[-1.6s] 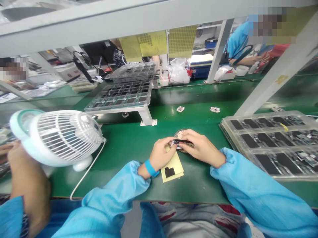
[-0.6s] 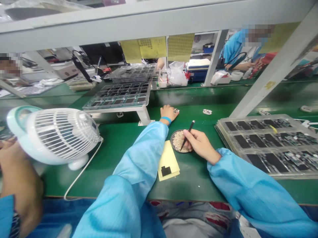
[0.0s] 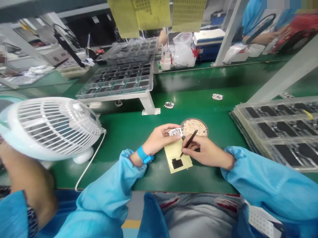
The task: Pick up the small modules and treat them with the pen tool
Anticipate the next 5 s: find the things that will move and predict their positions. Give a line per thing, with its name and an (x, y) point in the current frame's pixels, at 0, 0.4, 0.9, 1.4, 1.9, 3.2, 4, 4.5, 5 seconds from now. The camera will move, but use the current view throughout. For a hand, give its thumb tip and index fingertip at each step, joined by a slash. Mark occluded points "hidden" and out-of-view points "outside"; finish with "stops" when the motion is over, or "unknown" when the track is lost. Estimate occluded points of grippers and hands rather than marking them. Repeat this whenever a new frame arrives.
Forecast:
black pen-like tweezers: (189, 142) (190, 141) (202, 134) (199, 136) (201, 134) (196, 146) (209, 151) outside outside
small white module: (175, 133) (176, 140) (176, 139) (176, 139) (177, 138) (173, 132) (179, 141) (180, 138) (175, 139)
left hand: (181, 138)/(180, 129) (181, 139)/(177, 135) (181, 138)/(179, 134) (180, 138)/(179, 134) (180, 139)/(179, 133) (177, 130)/(174, 126) (180, 133)/(182, 132) (183, 135)/(179, 129) (177, 128)/(176, 131)
right hand: (183, 151)/(183, 148) (184, 151)/(183, 149) (191, 138)/(189, 135) (190, 138)/(186, 136) (190, 140)/(188, 136) (191, 146)/(185, 143) (205, 159)/(205, 154) outside outside

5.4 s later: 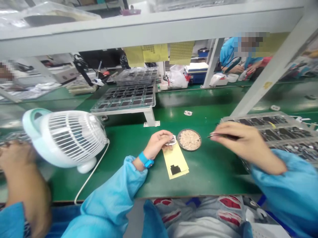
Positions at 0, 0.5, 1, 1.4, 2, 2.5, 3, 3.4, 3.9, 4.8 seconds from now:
black pen-like tweezers: (226, 136) (190, 135) (189, 136) (189, 135) (187, 136) (188, 137) (187, 136) (188, 141) (187, 141) (199, 128)
small white module: (170, 140) (173, 134) (178, 135) (178, 137) (180, 136) (183, 139) (182, 138) (179, 139) (179, 140) (187, 116)
small dark circuit board: (213, 136) (177, 138) (178, 138) (178, 139) (178, 139) (181, 142) (179, 142) (177, 142) (177, 143) hidden
left hand: (174, 136)/(173, 136) (170, 133)/(174, 131) (178, 140)/(178, 132) (180, 144)/(178, 134) (181, 143)/(180, 135) (181, 146)/(181, 142) (181, 145)/(181, 140) (178, 145)/(180, 141) (179, 145)/(180, 142) (186, 114)/(182, 112)
right hand: (215, 139)/(213, 136) (182, 140)/(182, 143) (181, 139)/(182, 144) (181, 139)/(185, 145) (179, 141)/(181, 137) (178, 142)/(183, 144) (177, 142)/(182, 144) (183, 143)/(180, 141) (184, 143)/(182, 142) (196, 127)/(197, 133)

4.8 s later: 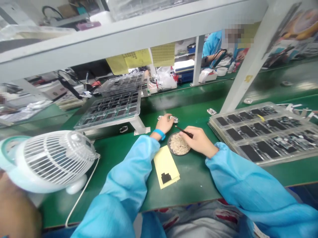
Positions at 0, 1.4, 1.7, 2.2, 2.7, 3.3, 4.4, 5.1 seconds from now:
black pen-like tweezers: (185, 132) (178, 146) (179, 147) (179, 148) (178, 147) (179, 146) (284, 130) (177, 144)
small white module: (174, 120) (138, 125) stops
small white module: (160, 118) (153, 153) (155, 154) (155, 154) (156, 154) (160, 155) (168, 165) (154, 151)
left hand: (173, 118)/(171, 116) (165, 151)/(164, 149) (166, 152)/(166, 149) (167, 153)/(167, 149) (165, 150)/(167, 148) (164, 150)/(167, 146) (175, 169)/(173, 158) (162, 148)/(164, 147)
right hand: (181, 132)/(183, 138) (170, 155)/(171, 153) (171, 151)/(169, 148) (171, 151)/(168, 150) (170, 153)/(169, 150) (171, 153)/(170, 152) (269, 135)/(278, 129) (168, 154)/(171, 155)

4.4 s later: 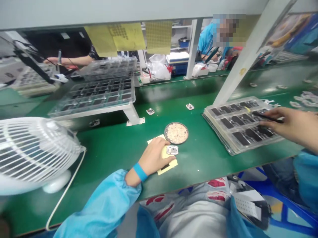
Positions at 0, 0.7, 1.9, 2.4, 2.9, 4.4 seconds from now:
black pen-like tweezers: (267, 118) (177, 132) (176, 132) (176, 131) (174, 132) (171, 132)
small white module: (172, 150) (160, 139) (163, 137) stops
left hand: (174, 157)/(171, 146) (161, 136)/(162, 136) (166, 143)/(164, 133) (166, 143)/(162, 132) (166, 143)/(164, 133) (165, 142)/(165, 137)
right hand: (256, 122)/(263, 117) (169, 142)/(171, 143) (165, 137)/(171, 141) (167, 137)/(171, 135) (167, 137)/(167, 133) (163, 139)/(165, 135)

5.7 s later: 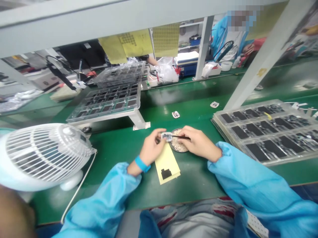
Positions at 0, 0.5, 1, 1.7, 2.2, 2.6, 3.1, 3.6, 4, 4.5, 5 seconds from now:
black pen-like tweezers: (180, 138) (189, 130) (173, 153) (182, 144) (180, 148) (182, 146) (181, 142) (190, 138) (288, 95) (280, 100) (241, 115)
small white module: (166, 137) (156, 128) (145, 118) stops
small white module: (176, 114) (173, 114) (156, 151) (158, 153) (158, 153) (158, 153) (157, 152) (160, 153) (161, 151) (162, 154) (164, 158)
left hand: (166, 136)/(166, 129) (179, 117)/(174, 113) (164, 146)/(162, 144) (164, 153)/(165, 148) (164, 153)/(164, 148) (165, 152)/(164, 148) (164, 148)/(164, 146) (164, 147)/(164, 145) (168, 152)/(165, 143) (167, 150)/(165, 148) (169, 153)/(168, 150)
right hand: (180, 140)/(176, 139) (184, 129)/(186, 137) (165, 162)/(165, 160) (171, 149)/(170, 147) (171, 151)/(170, 149) (171, 151)/(170, 148) (170, 149)/(172, 146) (182, 142)/(181, 148) (278, 105)/(283, 104) (275, 102)/(281, 103) unknown

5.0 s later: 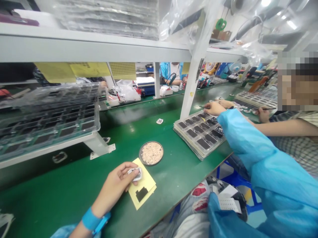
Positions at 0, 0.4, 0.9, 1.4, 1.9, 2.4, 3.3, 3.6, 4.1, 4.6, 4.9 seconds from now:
black pen-like tweezers: (188, 122) (154, 146) (145, 152) (144, 156) (145, 154) (146, 154) (147, 152) (146, 153) (143, 157) (145, 155) (147, 154)
small white module: (135, 174) (133, 171) (135, 168) (134, 168) (135, 164) (136, 163) (136, 163) (137, 162) (138, 164) (138, 165) (138, 166)
small dark circuit board: hidden (147, 156) (137, 165) (136, 167) (136, 164) (137, 164) (137, 162) (137, 162) (138, 164) stops
left hand: (140, 169)/(139, 168) (133, 164)/(137, 166) (133, 165)/(135, 162) (132, 165)/(134, 161) (134, 170)/(135, 159) (136, 171)/(135, 158) (138, 167)/(135, 158) (139, 168)/(136, 158) (139, 168)/(138, 160) (140, 167)/(139, 162) (137, 169)/(140, 161)

